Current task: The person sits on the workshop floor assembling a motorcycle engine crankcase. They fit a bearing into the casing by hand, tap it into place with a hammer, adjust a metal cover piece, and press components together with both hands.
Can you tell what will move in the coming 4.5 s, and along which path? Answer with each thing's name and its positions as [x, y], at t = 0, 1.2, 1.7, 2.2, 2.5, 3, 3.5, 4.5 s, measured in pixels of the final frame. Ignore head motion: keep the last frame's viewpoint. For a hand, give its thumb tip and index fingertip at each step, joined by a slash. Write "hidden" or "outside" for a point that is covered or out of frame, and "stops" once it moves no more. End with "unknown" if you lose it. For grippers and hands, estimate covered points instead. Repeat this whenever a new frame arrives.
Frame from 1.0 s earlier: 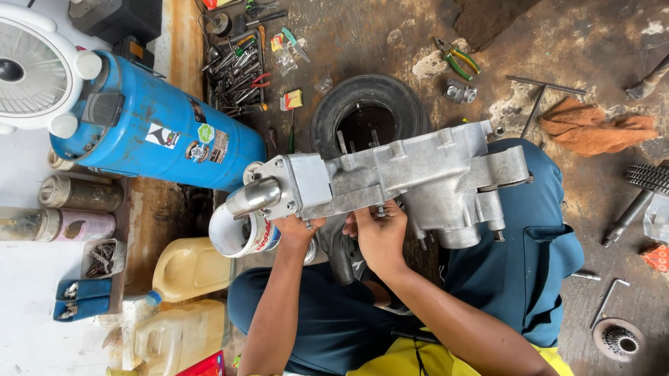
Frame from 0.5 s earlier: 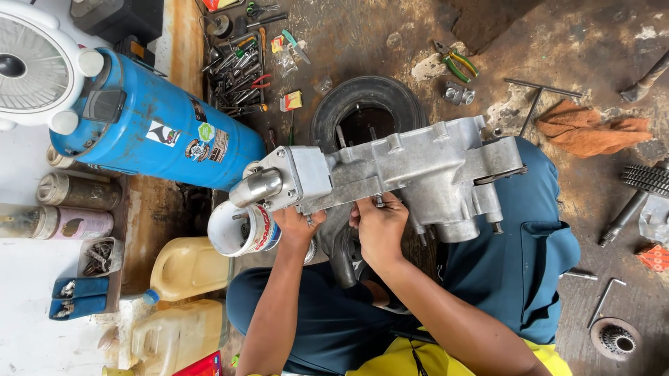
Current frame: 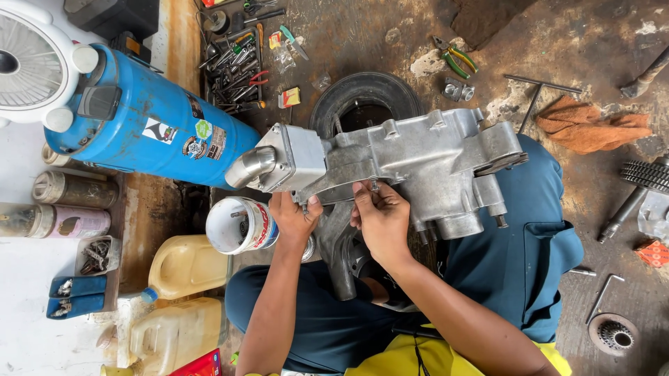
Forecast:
silver aluminum engine crankcase: [378, 165] [370, 177] [356, 169] [354, 164] [355, 163] [350, 169] [356, 171] [362, 172]
left hand: [315, 197]/[293, 173] [335, 187]/[295, 157] [331, 184]/[276, 155] [329, 180]/[272, 153] [332, 183]/[275, 153] [330, 187]/[278, 155] [328, 194]/[281, 162] [333, 205]/[291, 167]
right hand: [358, 187]/[355, 191] [396, 173]/[434, 123] [370, 161]/[390, 124] [371, 158]/[388, 121] [371, 159]/[390, 121] [371, 169]/[395, 132] [369, 185]/[371, 170] [361, 188]/[376, 178]

